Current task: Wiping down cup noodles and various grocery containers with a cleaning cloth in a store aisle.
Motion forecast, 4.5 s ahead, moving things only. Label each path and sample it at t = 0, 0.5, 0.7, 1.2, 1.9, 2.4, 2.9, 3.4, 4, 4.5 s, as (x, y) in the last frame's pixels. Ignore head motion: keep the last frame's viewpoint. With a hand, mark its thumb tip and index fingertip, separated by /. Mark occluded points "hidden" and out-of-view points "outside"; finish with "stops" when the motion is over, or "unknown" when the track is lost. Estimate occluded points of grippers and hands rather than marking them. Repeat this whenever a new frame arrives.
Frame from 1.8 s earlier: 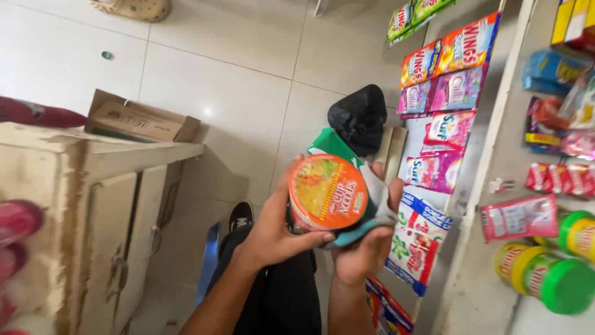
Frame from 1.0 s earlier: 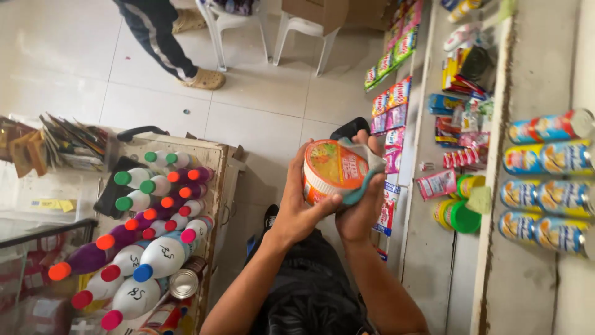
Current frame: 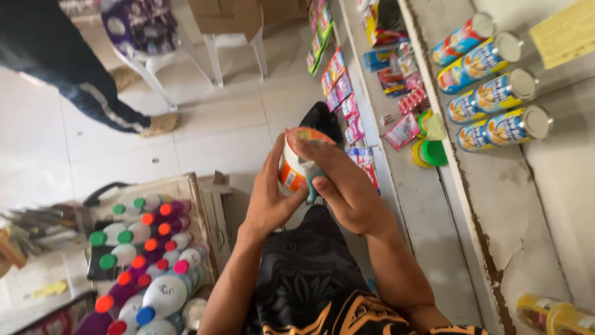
orange cup noodles: (300, 163) (295, 178) (296, 174) (303, 169) (295, 189) (294, 189) (277, 215) (265, 280) outside outside
teal and grey cleaning cloth: (314, 177) (310, 191) (308, 193) (339, 180) (310, 186) (310, 196) (295, 226) (281, 297) outside outside
left hand: (318, 187)/(287, 131) (310, 207)/(290, 147) (310, 202)/(288, 146) (317, 203)/(285, 145) (311, 212)/(292, 157) (309, 217)/(292, 162) (293, 244)/(278, 180) (296, 288)/(246, 258) outside outside
right hand: (314, 178)/(299, 140) (312, 185)/(296, 158) (306, 191)/(295, 159) (345, 175)/(338, 143) (309, 210)/(303, 174) (319, 218)/(306, 180) (294, 258)/(280, 198) (279, 305)/(256, 276) outside outside

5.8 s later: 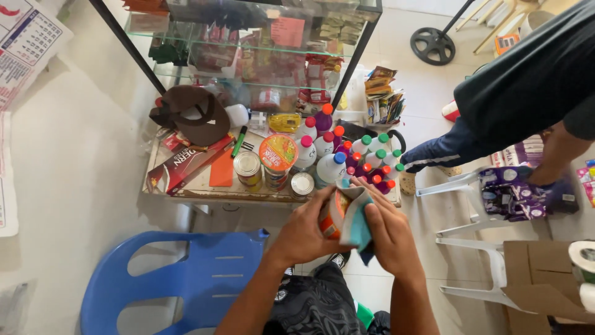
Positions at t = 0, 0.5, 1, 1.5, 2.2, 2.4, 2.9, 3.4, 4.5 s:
orange cup noodles: (337, 214) (331, 210) (333, 221) (340, 229) (335, 223) (335, 237) (332, 231) (334, 225) (331, 238)
teal and grey cleaning cloth: (357, 223) (340, 231) (344, 244) (358, 249) (350, 252) (362, 250) (354, 249) (358, 249) (350, 261)
left hand: (350, 245)/(334, 187) (339, 242)/(326, 188) (338, 252)/(336, 197) (348, 267)/(346, 209) (340, 254)/(337, 203) (343, 271)/(343, 213) (339, 260)/(340, 209) (340, 260)/(336, 207) (327, 256)/(336, 215)
right hand: (366, 209)/(351, 190) (357, 231)/(336, 208) (360, 242)/(346, 213) (378, 246)/(360, 218) (369, 249)/(351, 225) (374, 241)/(357, 216) (374, 241)/(355, 215) (375, 246)/(359, 221) (349, 267)/(359, 226)

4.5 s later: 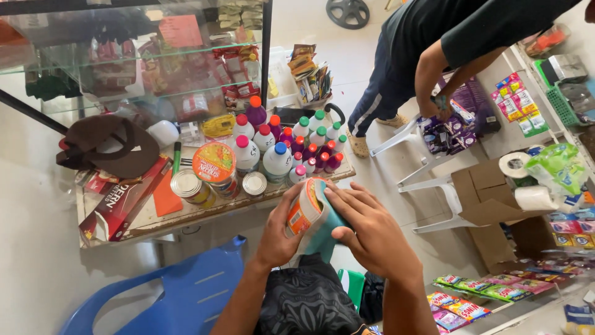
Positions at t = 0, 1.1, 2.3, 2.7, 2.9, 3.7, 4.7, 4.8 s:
orange cup noodles: (307, 207) (310, 205) (277, 192) (272, 189) (277, 193) (288, 193) (291, 204) (288, 203)
teal and grey cleaning cloth: (325, 226) (327, 219) (297, 199) (287, 195) (296, 195) (294, 166) (301, 178) (299, 184)
left hand: (310, 226)/(303, 183) (323, 229)/(307, 178) (299, 214)/(267, 167) (296, 208)/(263, 166) (302, 217)/(271, 167) (315, 217)/(279, 167) (309, 234)/(287, 175) (307, 227)/(286, 173)
right hand: (325, 233)/(324, 186) (334, 240)/(325, 183) (301, 183)/(279, 158) (289, 193)/(271, 159) (292, 185)/(274, 154) (311, 202)/(293, 161) (325, 229)/(300, 176) (328, 237)/(297, 182)

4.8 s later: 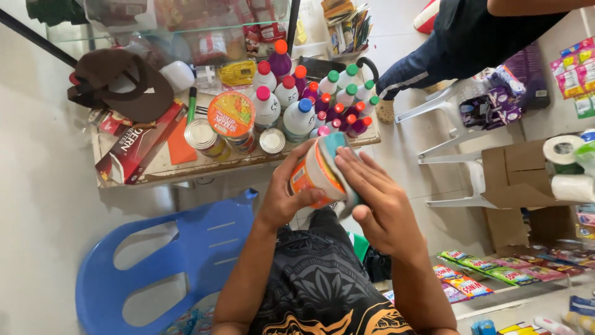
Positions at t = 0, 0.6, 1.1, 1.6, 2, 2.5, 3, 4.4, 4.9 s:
orange cup noodles: (316, 175) (325, 188) (331, 179) (330, 176) (316, 181) (320, 182) (322, 178) (320, 172) (316, 172)
teal and grey cleaning cloth: (337, 163) (345, 171) (347, 163) (341, 156) (340, 176) (344, 166) (340, 159) (320, 152) (315, 152)
left hand: (330, 202)/(319, 145) (331, 211)/(329, 156) (350, 206)/(326, 149) (352, 200)/(318, 145) (325, 211)/(318, 145) (329, 207)/(318, 147) (322, 193)/(318, 143) unknown
right hand: (356, 220)/(334, 160) (373, 214)/(340, 165) (371, 199)/(347, 158) (372, 195)/(342, 150) (370, 234)/(333, 175) (370, 215)/(342, 159) (361, 211)/(337, 158) (303, 189)/(318, 151) (300, 189)/(312, 152)

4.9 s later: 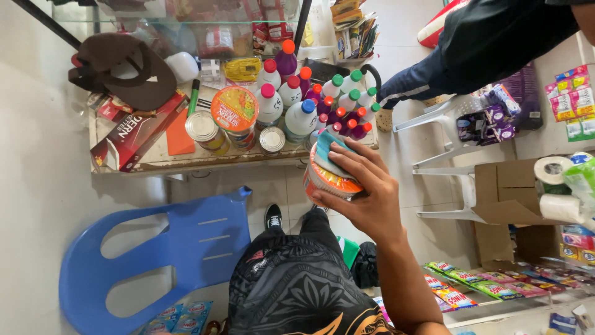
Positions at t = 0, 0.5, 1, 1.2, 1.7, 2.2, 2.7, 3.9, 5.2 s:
orange cup noodles: (329, 175) (327, 175) (324, 176) (318, 171) (307, 164) (297, 157) (299, 165) (311, 155) (300, 179)
teal and grey cleaning cloth: (331, 154) (329, 154) (331, 156) (333, 137) (328, 140) (324, 144) (333, 155) (317, 179) (326, 178)
right hand: (310, 190)/(328, 154) (308, 192)/(327, 154) (312, 199)/(331, 155) (313, 207)/(336, 142) (330, 224)/(321, 150) (333, 239)/(317, 165) (324, 214)/(320, 172) (312, 218)/(313, 160) (332, 206)/(328, 164)

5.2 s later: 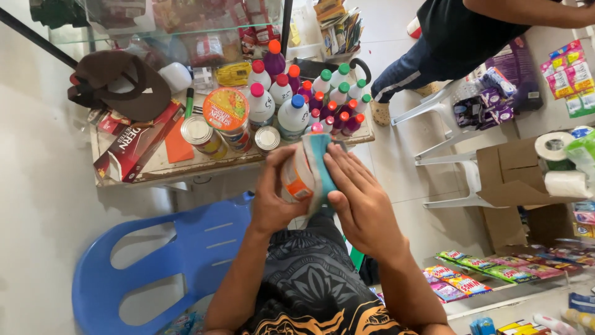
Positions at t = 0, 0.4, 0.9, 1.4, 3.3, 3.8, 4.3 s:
orange cup noodles: (301, 174) (301, 166) (297, 173) (308, 170) (319, 170) (318, 169) (315, 167)
teal and grey cleaning cloth: (321, 167) (314, 167) (314, 162) (326, 158) (326, 158) (324, 157) (321, 154)
right hand: (330, 195)/(322, 154) (315, 202)/(311, 154) (312, 193)/(316, 139) (333, 186)/(323, 137) (309, 179)/(322, 146) (307, 179)/(320, 145) (305, 177)/(318, 143)

